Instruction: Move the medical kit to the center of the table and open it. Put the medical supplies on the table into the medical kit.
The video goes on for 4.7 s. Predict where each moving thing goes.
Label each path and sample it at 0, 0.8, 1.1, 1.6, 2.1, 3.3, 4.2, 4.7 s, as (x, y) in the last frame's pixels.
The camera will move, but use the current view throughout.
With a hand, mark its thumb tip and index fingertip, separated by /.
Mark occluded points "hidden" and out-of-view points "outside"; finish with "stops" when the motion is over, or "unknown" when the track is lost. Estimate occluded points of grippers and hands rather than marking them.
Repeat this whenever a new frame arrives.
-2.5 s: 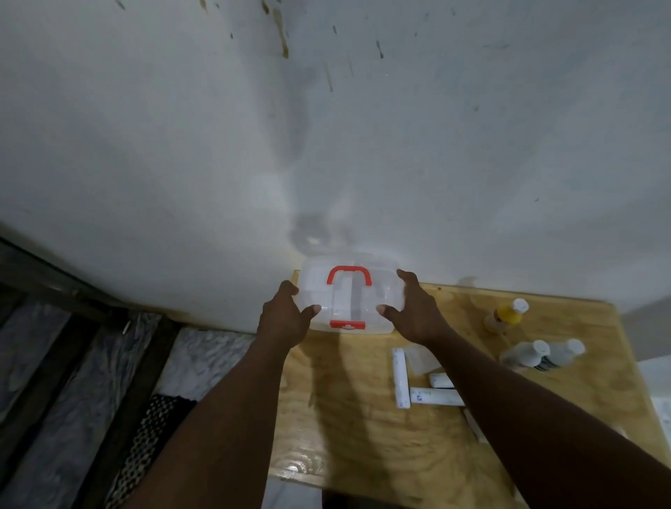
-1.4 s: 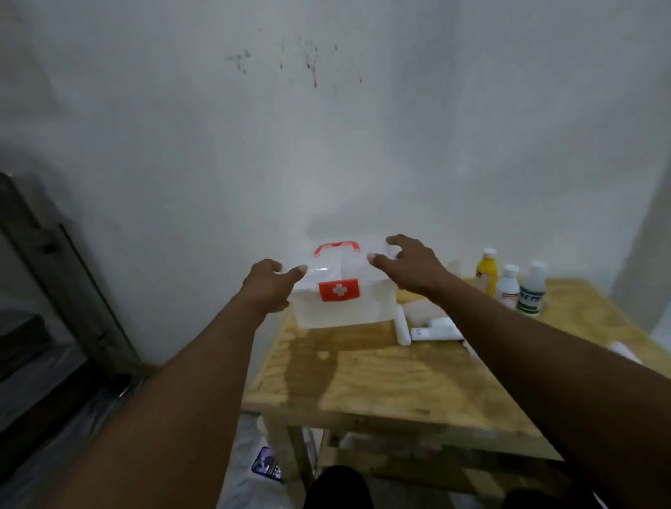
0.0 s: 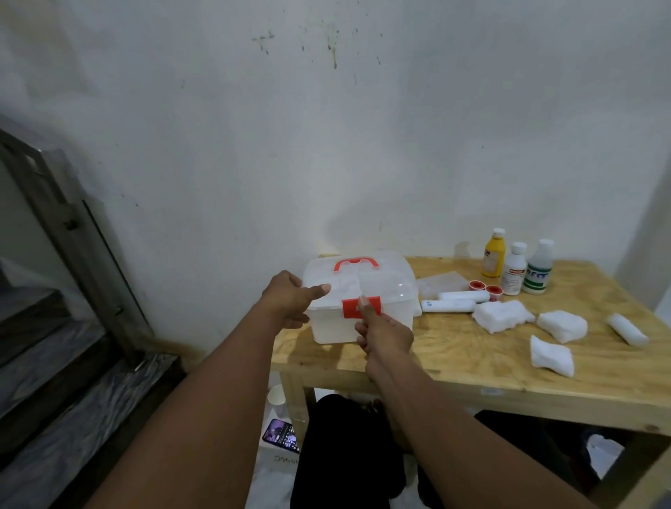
translucent medical kit with red handle: (360, 298) (360, 297) (363, 288) (361, 272) (363, 292) (363, 304) (358, 292) (359, 291)
flat clear plastic packet: (441, 283) (441, 283) (441, 283) (441, 283) (441, 283) (441, 283) (430, 281) (400, 214)
left hand: (329, 284)/(303, 287) (322, 261)/(303, 248) (313, 223)/(304, 227) (313, 219)/(313, 225) (309, 214)/(311, 221) (326, 267)/(316, 278) (309, 263)/(311, 266) (303, 270)/(307, 267)
right hand: (362, 297)/(366, 314) (365, 230)/(359, 250) (383, 180)/(385, 211) (396, 198)/(397, 214) (400, 197)/(399, 214) (434, 260)/(431, 267) (423, 279)/(454, 257) (398, 207)/(412, 187)

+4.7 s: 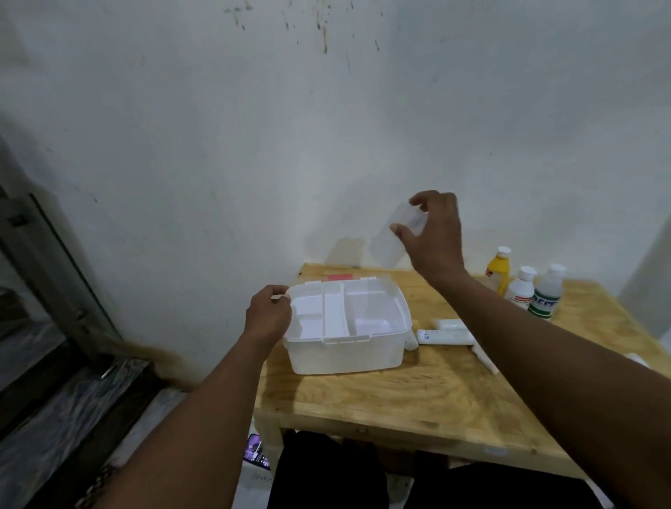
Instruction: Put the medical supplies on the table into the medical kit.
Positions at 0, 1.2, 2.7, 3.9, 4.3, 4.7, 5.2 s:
translucent medical kit with red handle: (347, 324) (350, 329) (421, 343) (419, 347) (413, 346) (404, 346) (385, 339)
flat clear plastic packet: (397, 235) (361, 313) hidden hidden hidden hidden hidden
short white bandage roll: (637, 360) (637, 360) (637, 360) (432, 288) (409, 331) (393, 333) (376, 329)
left hand: (282, 292)/(287, 288) (288, 292)/(294, 286) (352, 297)/(358, 291) (351, 297)/(356, 290) (350, 297)/(355, 289) (336, 297)/(341, 288) (322, 293)/(328, 287)
right hand: (395, 226)/(413, 203) (375, 321)/(373, 315) (529, 299)/(526, 301) (427, 299)/(431, 277) (406, 324)/(405, 310) (390, 324)/(389, 319) (391, 313)/(388, 309)

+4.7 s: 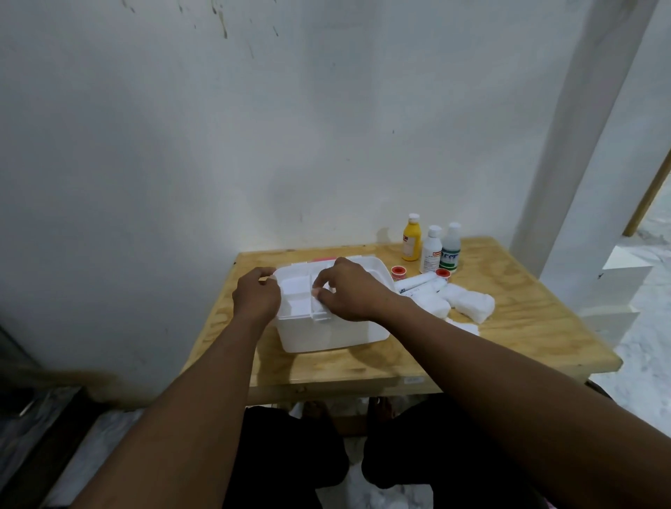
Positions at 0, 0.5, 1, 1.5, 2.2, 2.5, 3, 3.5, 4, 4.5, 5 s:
translucent medical kit with red handle: (330, 307) (314, 304) (317, 296) stops
short white bandage roll: (320, 298) (304, 296) stops
red and white tape roll: (398, 272) (398, 272) (398, 272) (398, 272) (366, 250) (351, 240) (324, 222) (293, 250) (305, 267) (306, 271) (301, 271)
red and white tape roll: (443, 274) (443, 274) (443, 274) (443, 274) (443, 275) (447, 268) (338, 237) (301, 280) stops
left hand: (266, 275)/(270, 267) (251, 273)/(258, 267) (261, 258)/(258, 255) (392, 254)/(392, 248) (400, 269)/(398, 265) (404, 267)/(398, 260) (329, 222)/(324, 225) (295, 250)/(290, 250) (303, 268)/(303, 263) (304, 265)/(304, 265) (407, 263)/(409, 262)
right hand: (314, 289)/(315, 286) (315, 279)/(313, 277) (396, 240)/(392, 238) (444, 272)/(440, 273) (444, 273)/(445, 275) (443, 268)/(447, 269) (334, 236)/(338, 236) (303, 277)/(294, 275) (316, 277)/(301, 277) (326, 271)/(315, 266) (468, 265)/(462, 266)

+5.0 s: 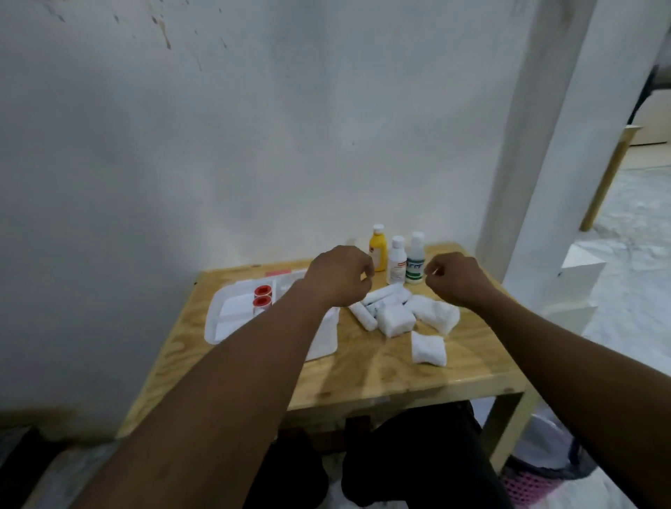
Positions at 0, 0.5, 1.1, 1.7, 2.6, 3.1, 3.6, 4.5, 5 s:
white cotton pad: (395, 320) (401, 322) (376, 262) (211, 265) (234, 299) (237, 295) (237, 295) (237, 295) hidden
white cotton pad: (440, 316) (438, 316) (429, 254) (222, 308) (230, 326) (232, 323) (232, 323) (232, 323) hidden
white cotton pad: (419, 305) (419, 305) (419, 305) (419, 305) (419, 305) (419, 305) (419, 305) (430, 297) (361, 234)
white cotton pad: (428, 349) (428, 349) (428, 349) (428, 349) (428, 349) (428, 349) (428, 349) (448, 328) (389, 252)
left hand: (369, 279)/(372, 276) (391, 320)/(384, 311) (365, 264)/(371, 255) (209, 266)/(202, 264) (229, 298)/(230, 294) (238, 273)/(233, 266) (384, 273)/(386, 272) (426, 296)/(425, 290) (358, 241)/(357, 232)
right hand: (431, 276)/(426, 277) (437, 320)/(451, 313) (435, 246)/(440, 245) (235, 298)/(236, 290) (239, 313)/(236, 315) (262, 287)/(260, 290) (430, 311)/(429, 310) (450, 319)/(449, 315) (401, 245)/(399, 241)

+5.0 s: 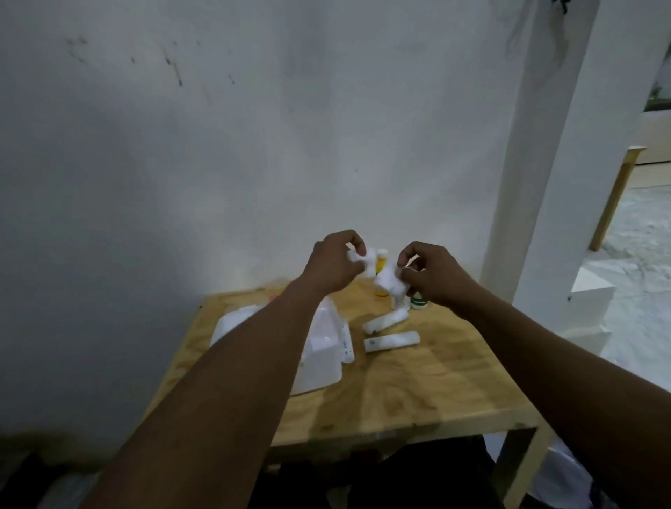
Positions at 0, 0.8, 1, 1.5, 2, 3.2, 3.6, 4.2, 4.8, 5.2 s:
white cotton pad: (364, 261) (228, 312) (233, 321) (237, 328) (236, 327) (236, 321) (236, 321) (236, 321) hidden hidden
white cotton pad: (392, 280) (227, 347) (229, 349) (225, 357) (228, 354) (230, 350) (230, 350) (230, 350) hidden hidden
long wrapped bandage roll: (385, 321) (385, 321) (385, 321) (385, 321) (385, 321) (393, 317) (374, 278) (286, 323) (308, 337) (312, 333)
long wrapped bandage roll: (391, 341) (391, 341) (391, 341) (391, 341) (391, 341) (396, 343) (404, 294) (322, 325) (324, 336) (326, 333)
left hand: (361, 269)/(360, 259) (224, 309)/(220, 305) (235, 319)/(233, 312) (229, 318)/(242, 319) (234, 314)/(244, 314) (376, 323)/(379, 310) (366, 277)/(362, 268) (276, 310)/(278, 297) (313, 346)/(309, 324) (319, 340)/(314, 318)
right hand: (405, 273)/(402, 269) (244, 337)/(236, 335) (246, 332)/(236, 336) (237, 350)/(227, 352) (247, 335)/(230, 343) (414, 352)/(413, 339) (412, 282)/(406, 275) (320, 316)/(314, 297) (328, 335)/(321, 327) (327, 330)/(322, 315)

